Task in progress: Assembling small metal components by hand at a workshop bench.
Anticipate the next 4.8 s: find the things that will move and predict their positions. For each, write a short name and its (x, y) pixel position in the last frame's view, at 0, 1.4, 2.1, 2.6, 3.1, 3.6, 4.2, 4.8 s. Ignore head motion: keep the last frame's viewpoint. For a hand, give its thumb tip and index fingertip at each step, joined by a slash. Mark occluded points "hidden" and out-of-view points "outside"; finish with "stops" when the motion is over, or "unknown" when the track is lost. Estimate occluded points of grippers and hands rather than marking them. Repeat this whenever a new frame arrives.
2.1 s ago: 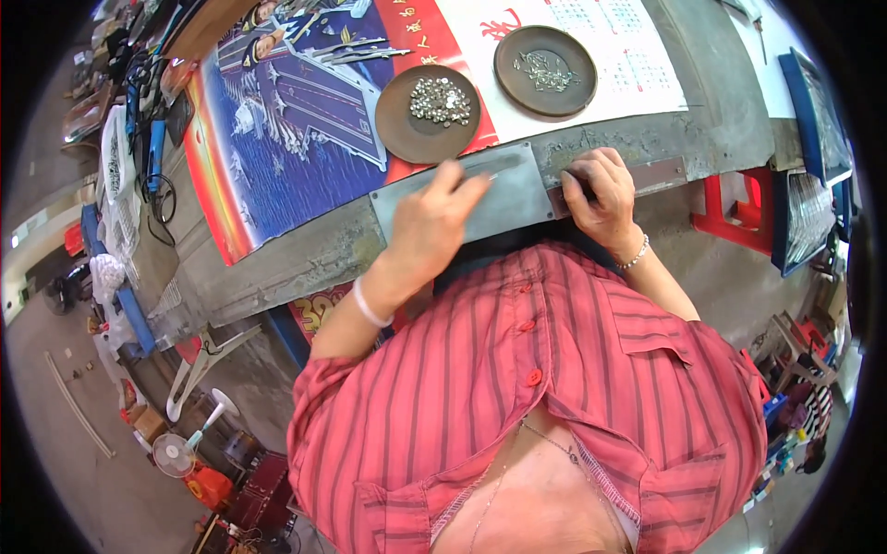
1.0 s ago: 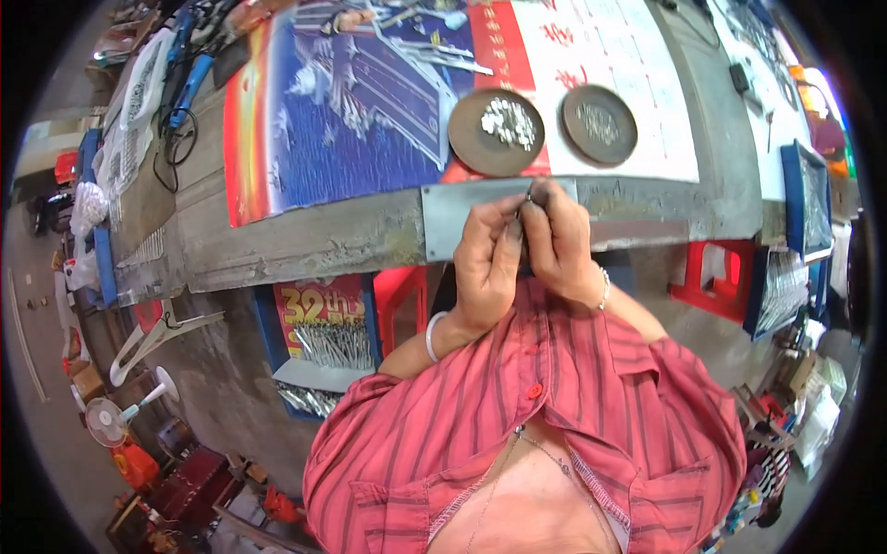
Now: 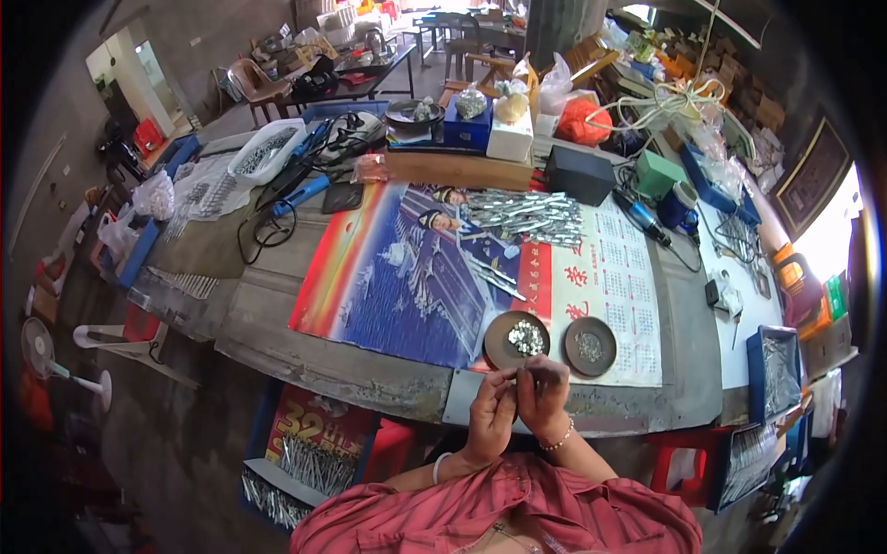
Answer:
slim silver metal rod: (514, 378) (518, 384) (513, 388) (447, 412) (288, 441) hidden hidden hidden
left hand: (512, 390)/(514, 368) (510, 393)/(511, 372) (508, 400)/(511, 375) (440, 426)/(444, 406) (303, 453)/(300, 449) (488, 286)/(492, 278) (494, 281)/(495, 271) (487, 291)/(484, 279)
right hand: (518, 371)/(534, 364) (531, 372)/(519, 382) (524, 380)/(519, 388) (505, 375)/(491, 384) (487, 405)/(490, 399) (585, 405)/(586, 406) (578, 407)/(581, 406) (588, 345)/(594, 335)

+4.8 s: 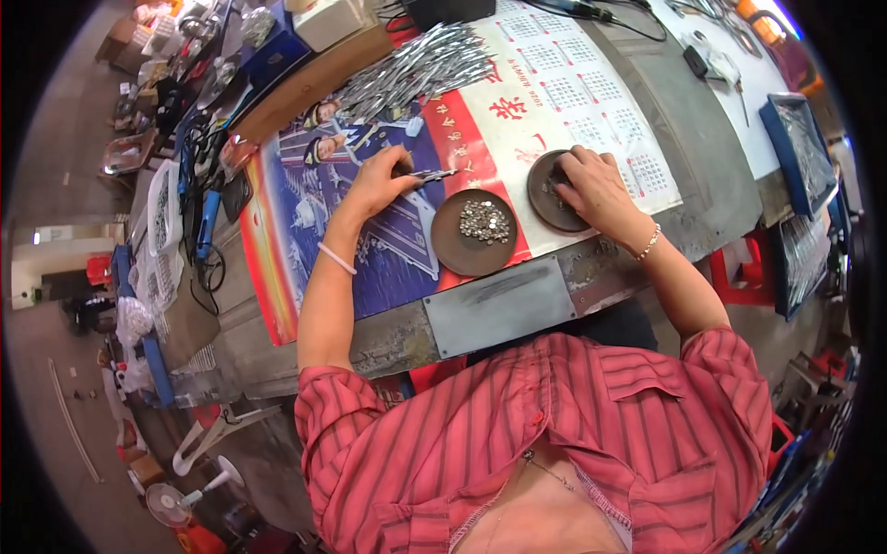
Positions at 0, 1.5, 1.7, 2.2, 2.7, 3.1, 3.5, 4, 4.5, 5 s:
slim silver metal rod: (427, 177) (493, 282) (512, 287) (528, 291) (522, 294) (514, 301) (507, 303) (500, 306) (498, 309) (492, 325)
tiny metal pin: hidden (567, 190) (554, 219) (529, 281) (521, 287) (510, 296) hidden hidden hidden hidden
left hand: (418, 181)/(407, 171) (506, 293)/(503, 276) (519, 293)/(516, 282) (513, 296)/(520, 290) (509, 309)/(509, 298) (502, 318)/(503, 301) (493, 320)/(494, 305) (486, 323)/(486, 308) (483, 321)/(483, 309) (487, 331)/(482, 321)
right hand: (566, 185)/(568, 170) (575, 190)/(571, 182) (559, 220)/(566, 220) (531, 269)/(532, 277) (522, 280)/(532, 286) (511, 295)/(527, 294) (501, 292)/(518, 297) (491, 294)/(509, 299) (492, 299)/(511, 302) (497, 326)/(510, 306)

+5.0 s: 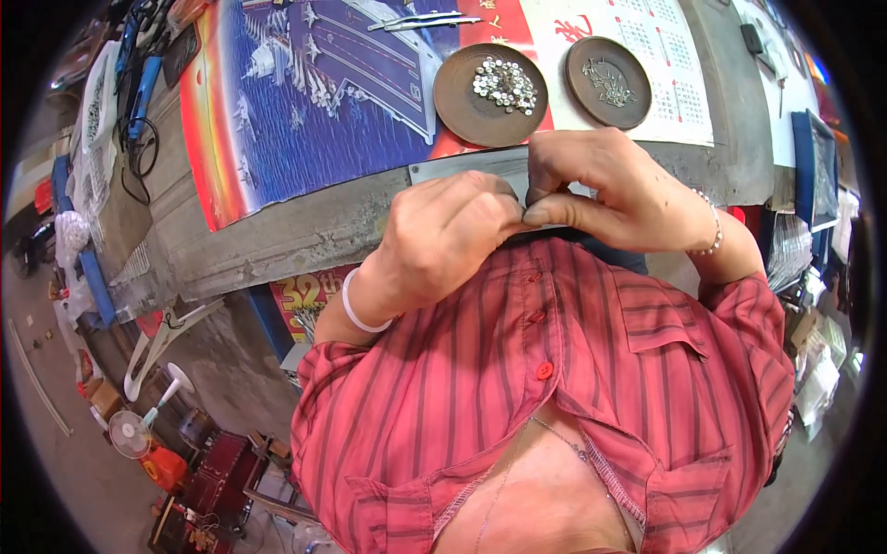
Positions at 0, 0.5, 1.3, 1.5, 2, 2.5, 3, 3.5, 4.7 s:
slim silver metal rod: (523, 212) (529, 195) (519, 189) (516, 189) (517, 189) (519, 199) (513, 194) (513, 192) (478, 174)
left hand: (510, 220)/(513, 204) (500, 215)/(502, 198) (489, 205)/(491, 189) (490, 204)/(490, 187) (494, 202)/(494, 189) (502, 207)/(493, 192) (498, 204)/(488, 188) (499, 204)/(486, 188) (475, 183)/(476, 168)
right hand: (535, 215)/(554, 191) (527, 151)/(544, 167) (515, 169)/(536, 181) (519, 155)/(531, 168) (518, 167)/(534, 170) (523, 206)/(522, 177) (519, 192)/(531, 171) (516, 193)/(520, 170) (556, 124)/(546, 102)

